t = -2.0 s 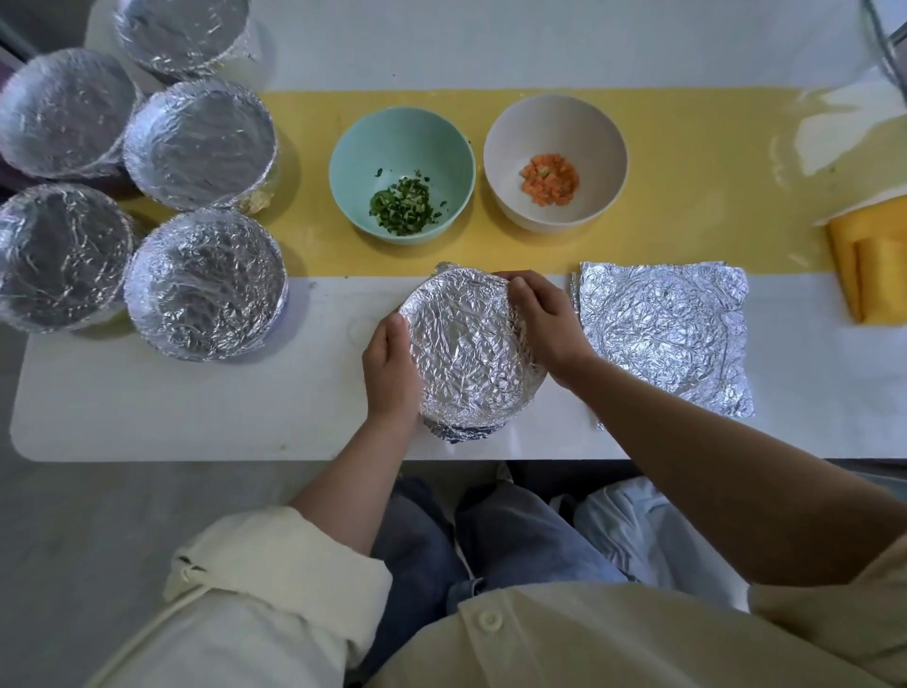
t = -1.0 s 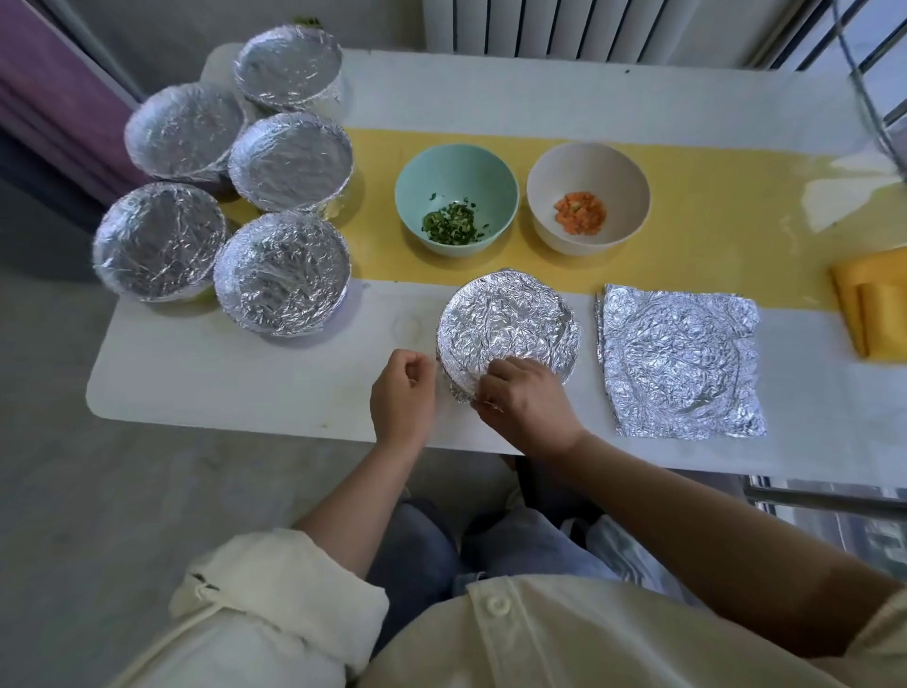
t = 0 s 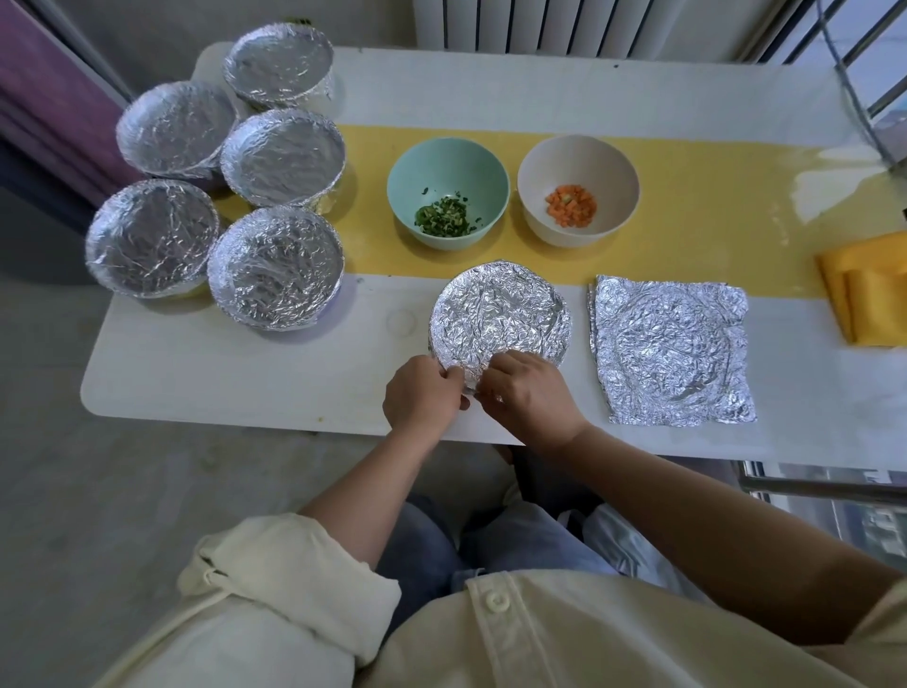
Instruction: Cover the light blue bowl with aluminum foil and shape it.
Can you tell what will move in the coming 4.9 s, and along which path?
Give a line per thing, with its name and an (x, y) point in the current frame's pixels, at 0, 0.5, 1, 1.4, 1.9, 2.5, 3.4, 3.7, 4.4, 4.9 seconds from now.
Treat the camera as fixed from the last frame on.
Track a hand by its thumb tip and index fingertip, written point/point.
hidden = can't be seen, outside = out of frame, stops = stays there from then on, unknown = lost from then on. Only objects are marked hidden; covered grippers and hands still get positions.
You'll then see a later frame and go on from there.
left hand: (449, 362)/(453, 389) (461, 370)/(463, 394) (439, 351)/(433, 372) (441, 344)/(432, 379) (430, 348)/(427, 366) (452, 366)/(464, 384) (454, 360)/(459, 384) (441, 348)/(444, 372) (455, 369)/(463, 383) (454, 351)/(461, 380)
right hand: (485, 391)/(496, 394) (484, 383)/(492, 398) (475, 380)/(489, 395) (475, 380)/(486, 392) (465, 399)/(478, 379) (467, 384)/(479, 393) (476, 379)/(488, 391) (492, 388)/(501, 385) (483, 374)/(495, 391) (485, 373)/(494, 384)

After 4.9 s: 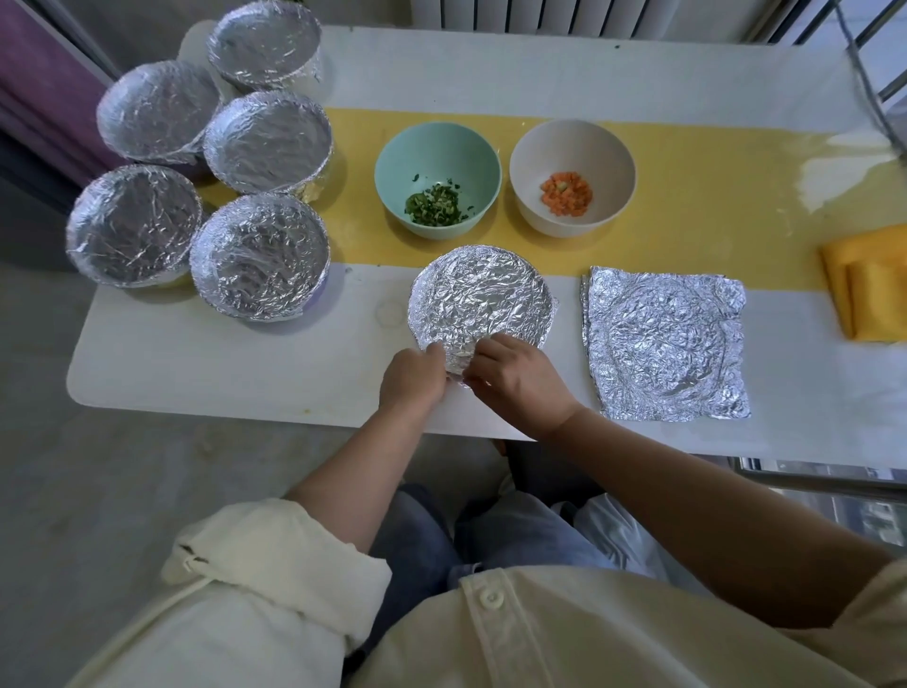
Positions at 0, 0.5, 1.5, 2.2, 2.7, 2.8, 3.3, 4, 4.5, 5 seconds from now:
left hand: (441, 344)/(448, 373) (441, 359)/(452, 371) (447, 360)/(464, 365) (450, 359)/(467, 371) (442, 362)/(458, 381) (440, 362)/(458, 380) (430, 351)/(447, 377) (438, 344)/(437, 381) (437, 359)/(450, 391) (422, 349)/(431, 375)

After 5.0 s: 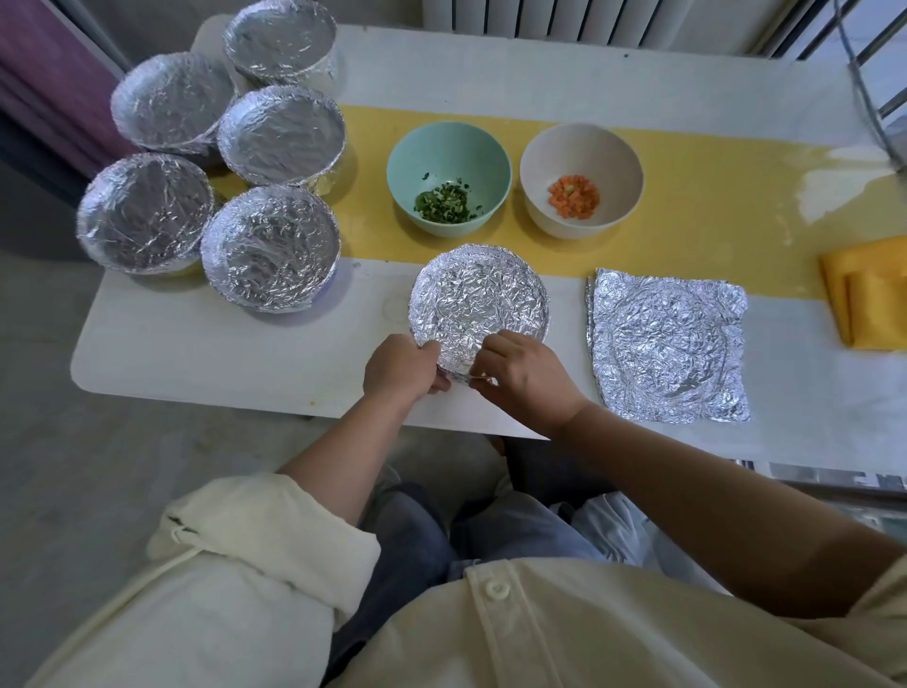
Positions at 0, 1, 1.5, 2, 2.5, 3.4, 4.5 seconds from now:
left hand: (429, 344)/(437, 370) (436, 357)/(456, 361) (441, 362)/(455, 366) (446, 363)/(465, 379) (438, 359)/(451, 382) (438, 365)/(446, 361) (428, 356)/(443, 362)
right hand: (477, 377)/(487, 375) (478, 372)/(488, 376) (470, 374)/(475, 368) (474, 365)/(483, 377) (482, 381)/(489, 371) (471, 368)/(477, 377) (467, 359)/(475, 372)

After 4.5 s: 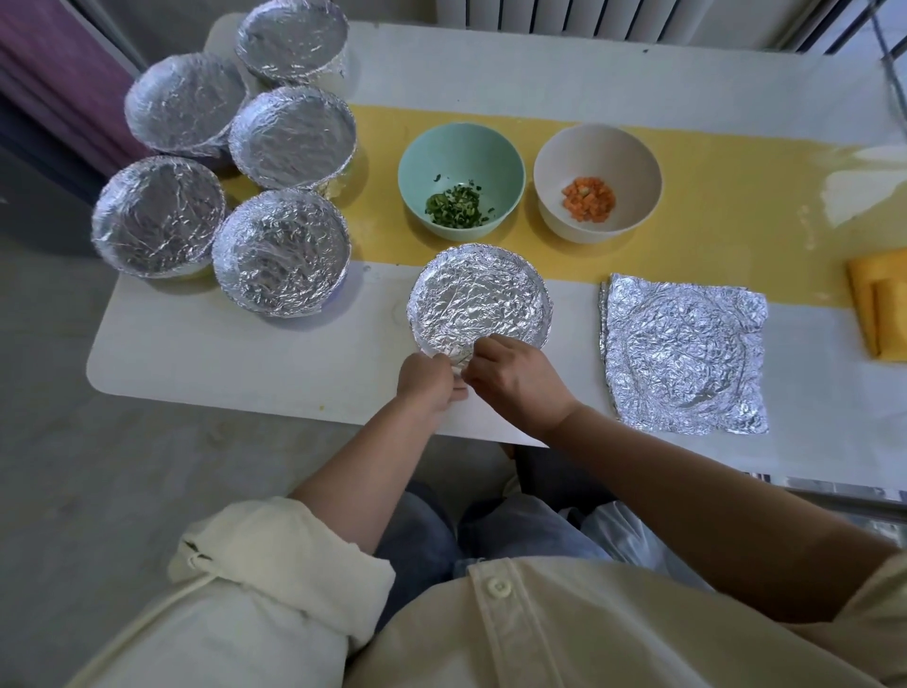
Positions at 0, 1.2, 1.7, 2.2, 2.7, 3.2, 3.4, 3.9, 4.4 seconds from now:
left hand: (437, 363)/(453, 369) (450, 362)/(474, 381) (454, 359)/(457, 381) (445, 360)/(466, 373) (441, 353)/(455, 377) (439, 361)/(453, 367) (438, 354)/(448, 361) (432, 339)/(435, 363) (429, 352)/(449, 367)

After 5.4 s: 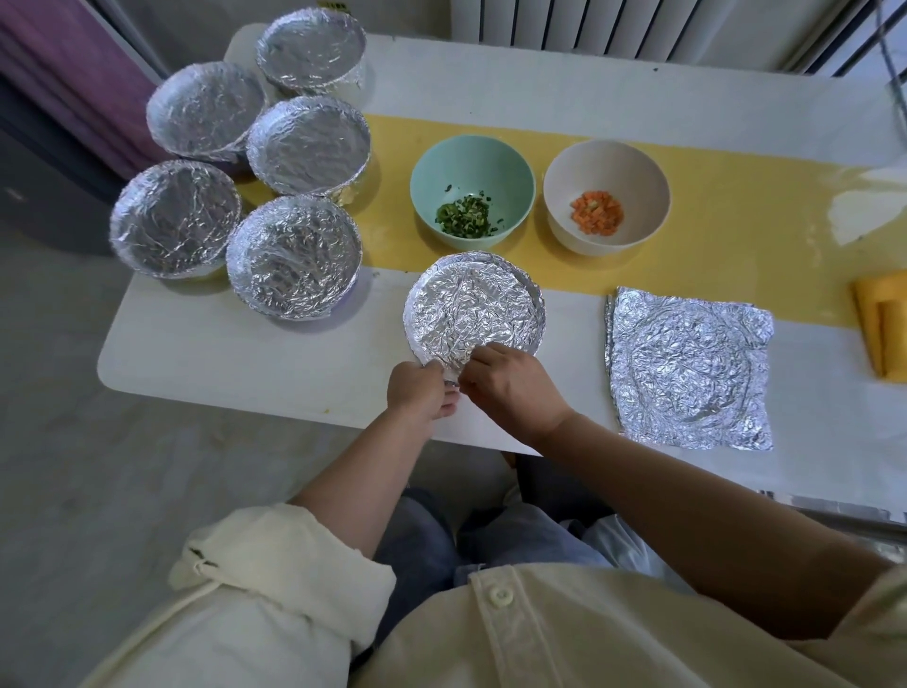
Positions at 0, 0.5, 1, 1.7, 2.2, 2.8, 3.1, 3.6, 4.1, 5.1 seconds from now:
foil-covered bowl: (473, 316) (475, 318) (472, 318) (472, 322) (471, 321) (476, 324) (475, 323) (470, 328) (470, 331) (463, 335)
left hand: (434, 364)/(447, 377) (438, 370)/(451, 381) (445, 365)/(463, 387) (392, 322)/(400, 349) (410, 292)/(420, 314) (426, 273)/(440, 285) (426, 270)/(441, 280) (415, 285)/(422, 307) (405, 304)/(413, 326) (395, 310)/(402, 296)
right hand: (471, 380)/(479, 390) (468, 386)/(478, 395) (482, 381)/(490, 392) (523, 311)/(536, 280) (523, 280)/(505, 281) (515, 270)/(493, 280) (513, 269)/(492, 285) (522, 284)/(503, 283) (512, 274)/(499, 271) (535, 320)/(529, 310)

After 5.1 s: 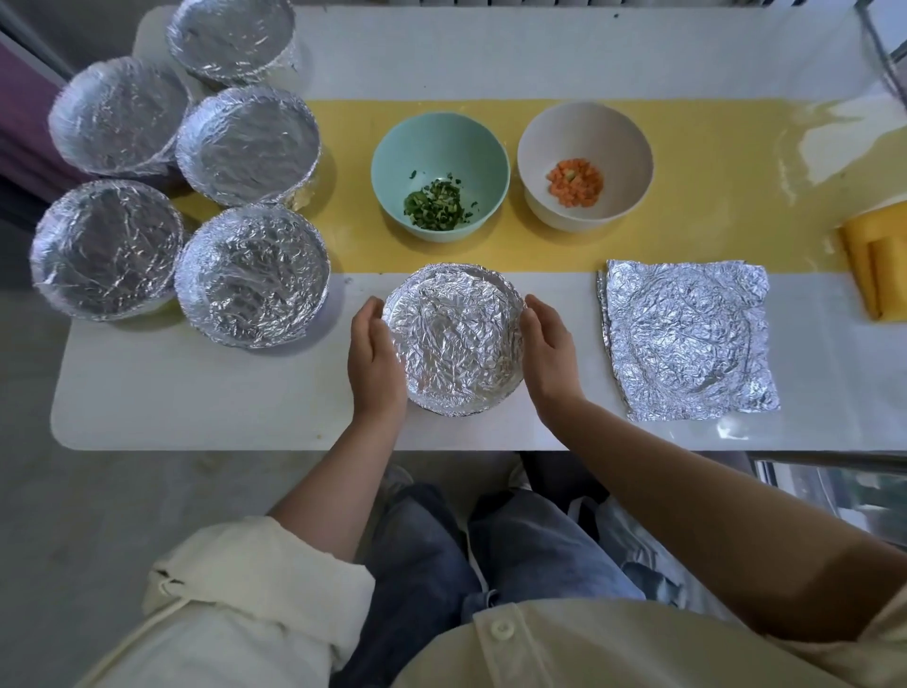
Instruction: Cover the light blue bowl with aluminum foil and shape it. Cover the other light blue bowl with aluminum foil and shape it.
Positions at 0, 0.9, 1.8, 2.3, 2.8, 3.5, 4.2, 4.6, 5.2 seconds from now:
foil-covered bowl: (453, 338) (403, 339) (389, 343) stops
light blue bowl of chopped greens: (439, 176) (439, 176) (439, 176) (438, 176) (436, 183) (542, 242) (610, 313) stops
crinkled aluminum foil sheet: (687, 338) (687, 338) (687, 338) (687, 338) (687, 338) (687, 338) (687, 338) (675, 333) (808, 308)
left hand: (376, 322)/(381, 303) (335, 349)/(349, 354) (309, 344)/(287, 323) (389, 199)/(375, 203) (376, 194)/(385, 185) (477, 236)/(485, 227) (559, 283)/(538, 230) (682, 394)/(670, 373) (759, 313)/(746, 276)
right hand: (529, 312)/(520, 299) (460, 296)/(455, 302) (455, 302)/(451, 309) (563, 201)/(555, 218) (557, 172)/(546, 178) (602, 272)/(588, 253) (740, 321)/(725, 314) (742, 359)/(771, 339) (854, 334)/(858, 339)

